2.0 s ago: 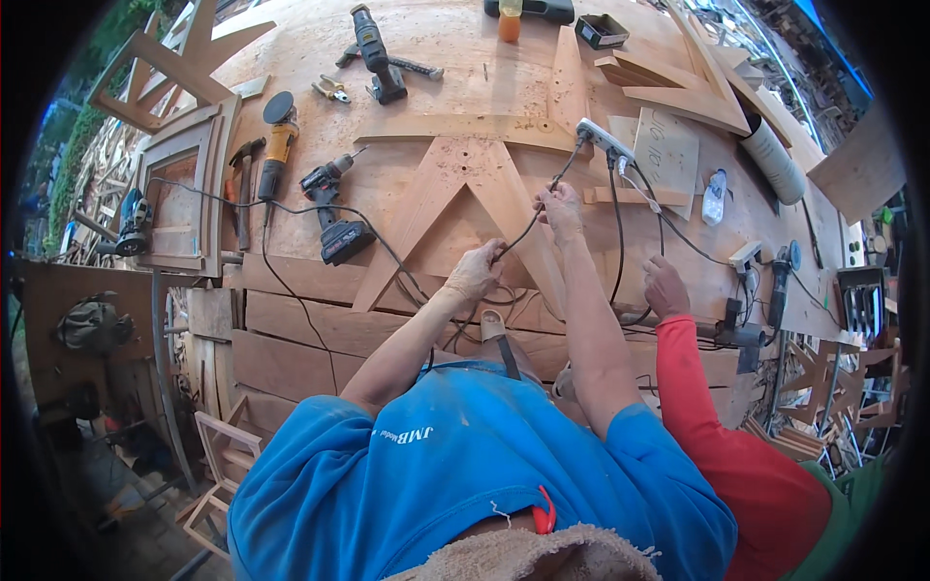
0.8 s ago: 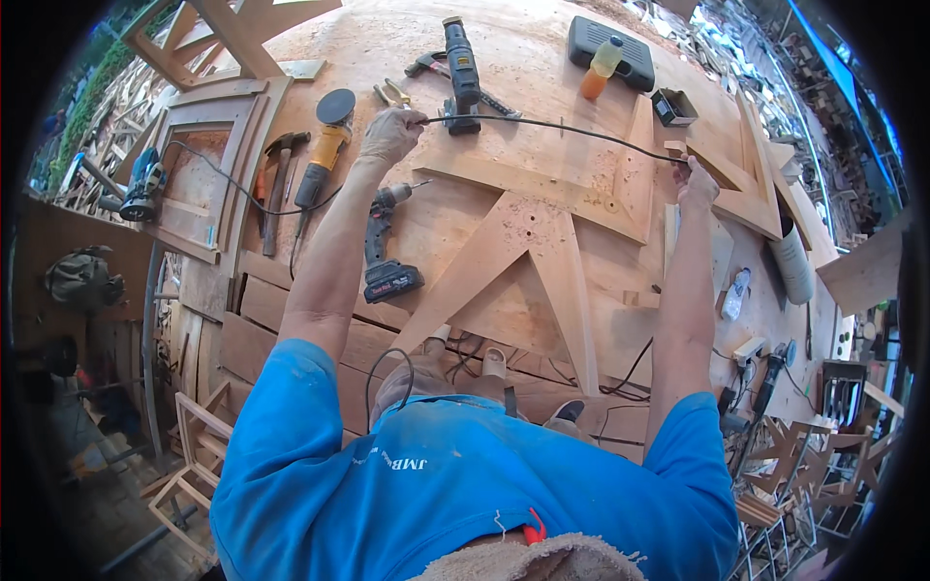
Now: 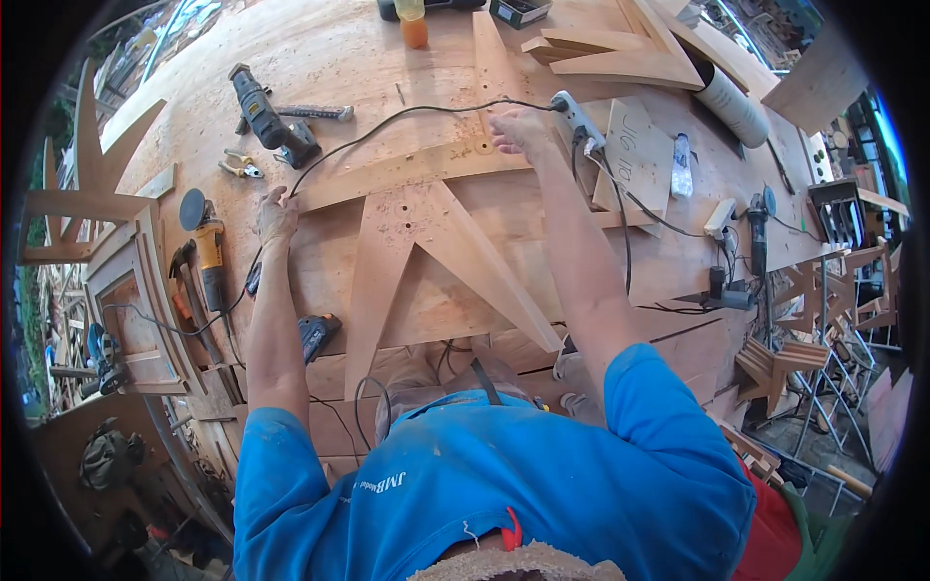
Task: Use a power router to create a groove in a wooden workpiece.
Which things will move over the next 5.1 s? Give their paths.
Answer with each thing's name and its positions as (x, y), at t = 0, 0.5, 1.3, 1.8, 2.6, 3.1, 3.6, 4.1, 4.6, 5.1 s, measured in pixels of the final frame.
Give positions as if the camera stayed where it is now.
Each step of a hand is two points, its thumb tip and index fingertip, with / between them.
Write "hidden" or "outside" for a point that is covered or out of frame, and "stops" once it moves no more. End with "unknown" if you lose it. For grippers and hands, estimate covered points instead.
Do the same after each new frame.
black power cord: (381, 126) (91, 355) stops
left hand: (293, 198)/(281, 188) (335, 224)/(315, 207) (354, 442)/(348, 429) (273, 512)/(270, 503) (215, 498)/(216, 493) (102, 376)/(108, 375) (96, 349)/(97, 348) (90, 357)/(95, 356) stops
right hand: (488, 120)/(491, 125) (593, 265)/(594, 261) (345, 365)/(342, 359) (247, 446)/(258, 439) (133, 392)/(141, 385) (105, 338)/(116, 338) (108, 339)/(111, 335) (97, 331)/(105, 327) (98, 326)/(102, 319) (106, 327)/(102, 315)

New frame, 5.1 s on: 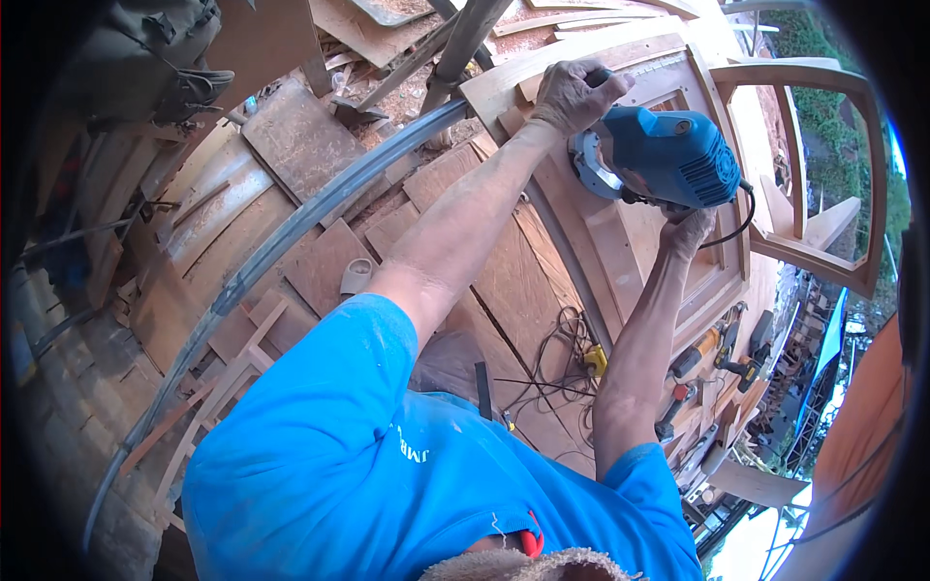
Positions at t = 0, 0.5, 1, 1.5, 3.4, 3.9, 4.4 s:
blue power router: (657, 157) (668, 151) (664, 148) (661, 146) (638, 141) stops
left hand: (628, 83)/(609, 94) (624, 71)/(606, 75) (578, 58)/(543, 58) (610, 65)/(596, 73) unknown
right hand: (686, 181)/(700, 174) (706, 174)/(699, 169) (702, 170)/(700, 158) (697, 168)/(691, 157) unknown

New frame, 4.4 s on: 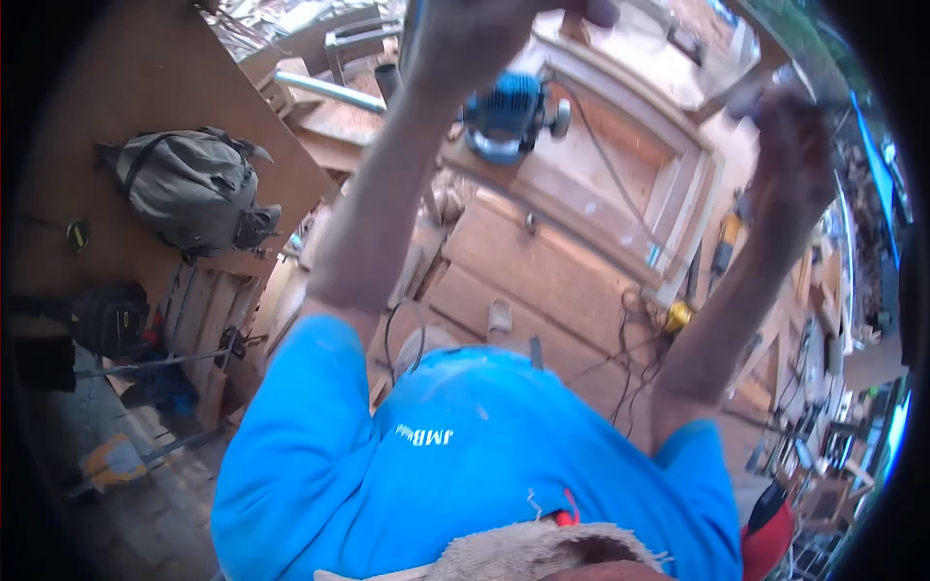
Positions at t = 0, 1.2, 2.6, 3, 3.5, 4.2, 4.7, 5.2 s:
blue power router: (506, 116) (506, 116) (542, 110) (552, 111) (560, 110) (567, 88) (576, 65) (588, 51)
left hand: (609, 3)/outside (675, 260)/(695, 165) (480, 82)/(476, 83) (491, 82)/(488, 83) (494, 79)/(490, 81) (499, 60)/(498, 61) (512, 38)/(513, 42) (525, 28)/(526, 32)
right hand: (761, 122)/(769, 105) (864, 245)/(853, 220) (575, 130)/(580, 124) (584, 127)/(593, 121) (588, 116)/(604, 108) (594, 105)/(603, 102) (609, 84)/(615, 76) (622, 77)/(625, 65)

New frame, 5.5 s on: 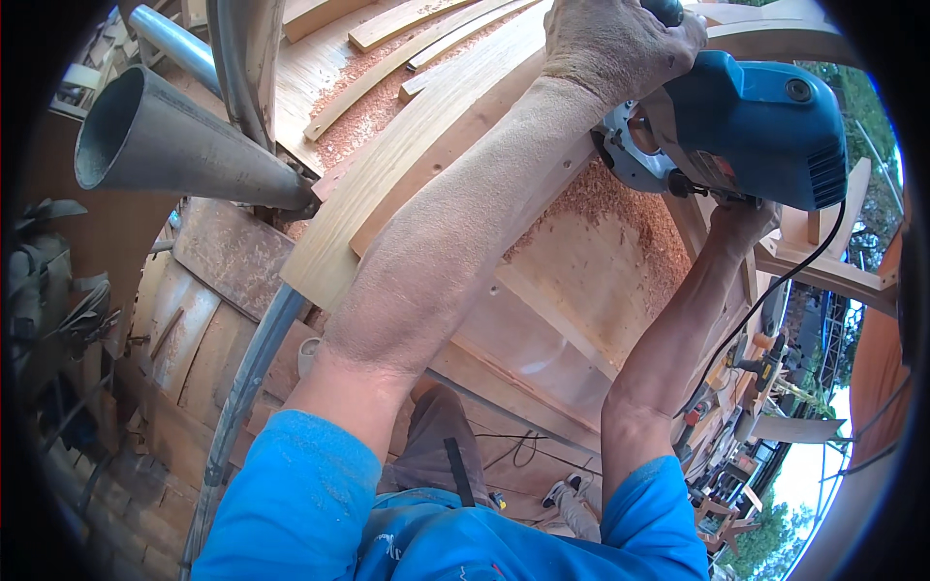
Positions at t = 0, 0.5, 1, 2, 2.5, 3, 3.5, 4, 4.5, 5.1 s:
blue power router: (738, 131) (739, 123) (734, 119) (724, 97) (717, 114) (707, 146) (668, 215) (634, 268) (629, 277) (681, 213)
left hand: (697, 38)/(675, 36) (699, 42)/(677, 40) (696, 27)/(674, 26) outside (670, 6)/outside (664, 30)/(638, 19) (602, 83)/(578, 64) (553, 142)/(541, 115) (555, 149)/(528, 128) (617, 86)/(595, 69)
right hand: (730, 171)/(752, 161) (732, 163)/(749, 158) (735, 165)/(751, 156) (749, 147)/(744, 152) (750, 165)/(743, 170) (736, 195)/(728, 195) (697, 256)/(692, 251) (648, 296)/(667, 290) (656, 306)/(678, 292) (694, 253)/(711, 242)

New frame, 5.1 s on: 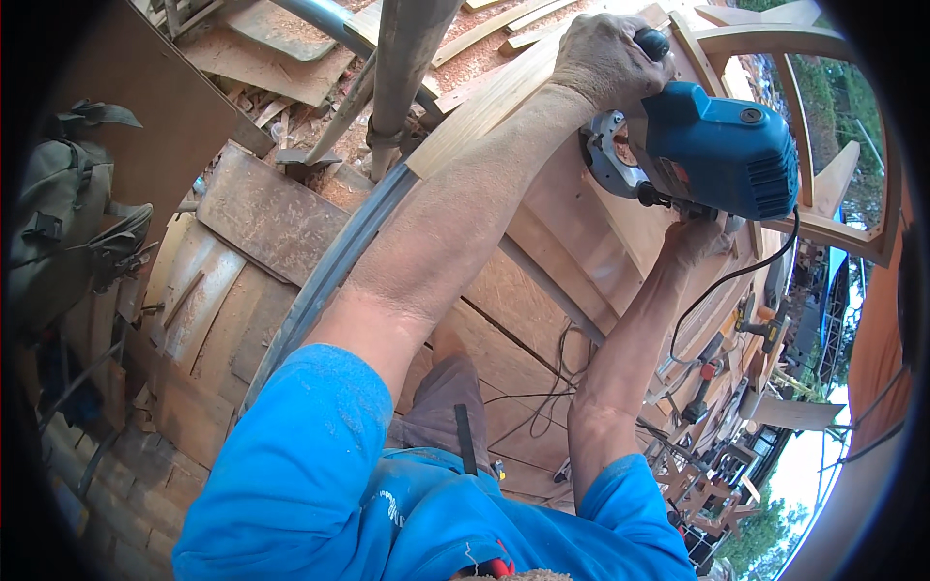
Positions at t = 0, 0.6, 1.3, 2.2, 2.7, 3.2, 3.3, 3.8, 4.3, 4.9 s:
blue power router: (705, 151) (721, 121) (732, 100) (731, 96) (705, 140) (681, 184) (677, 185) (687, 168) (717, 127) (729, 96)
left hand: (666, 60)/(650, 49) (687, 30)/(669, 23) (703, 20)/(687, 14) (698, 17)/(682, 11) (667, 50)/(652, 40) (638, 90)/(625, 73) (635, 89)/(617, 75) (653, 76)/(626, 64) (688, 36)/(672, 30) (698, 15)/(676, 5)
right hand: (714, 188)/(725, 183) (736, 161)/(739, 158) (743, 136)/(747, 134) (748, 131)/(745, 131) (728, 174)/(730, 168) (691, 213)/(710, 204) (691, 219)/(709, 211) (695, 197)/(712, 187) (723, 163)/(728, 160) (736, 127)/(740, 128)

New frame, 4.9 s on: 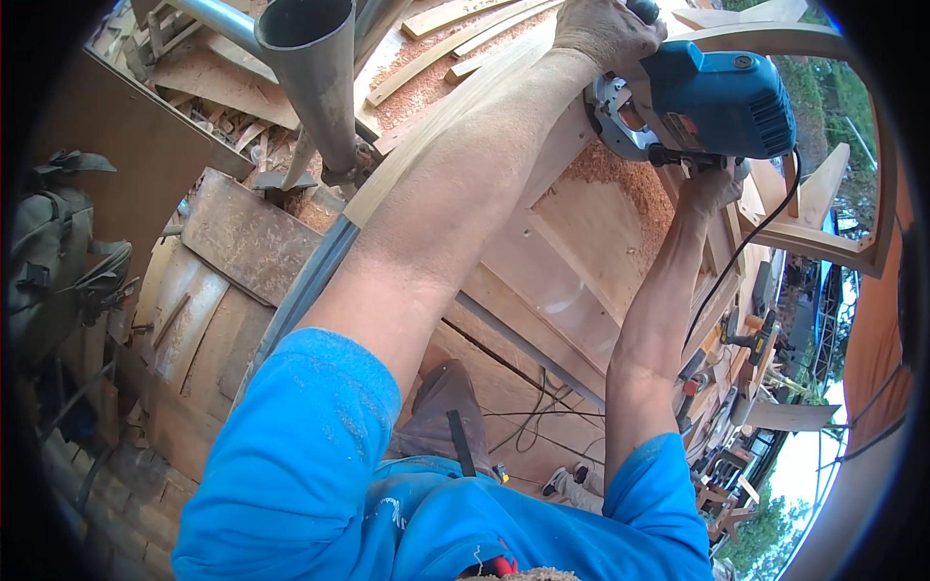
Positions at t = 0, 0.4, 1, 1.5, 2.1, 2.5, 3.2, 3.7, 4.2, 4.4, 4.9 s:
blue power router: (702, 107) (679, 143) (622, 222) (620, 230) (645, 200) (667, 169) (700, 124) (712, 99) (701, 104) (684, 122) (612, 188)
left hand: (663, 19)/(638, 10) (631, 49)/(615, 40) (566, 126)/(555, 106) (566, 119)/(537, 110) (590, 97)/(564, 83) (617, 69)/(591, 59) (657, 29)/(638, 16) (677, 12)/(659, 5) (667, 16)/(650, 8) (650, 32)/(628, 21) (567, 94)/(537, 89)
right hand: (712, 139)/(717, 140) (712, 175)/(709, 174) (642, 257)/(661, 246) (645, 269)/(654, 255) (661, 240)/(673, 231) (672, 210)/(689, 200) (705, 158)/(719, 153) (725, 139)/(725, 138) (725, 145)/(716, 143) (713, 163)/(705, 162) (657, 230)/(650, 231)

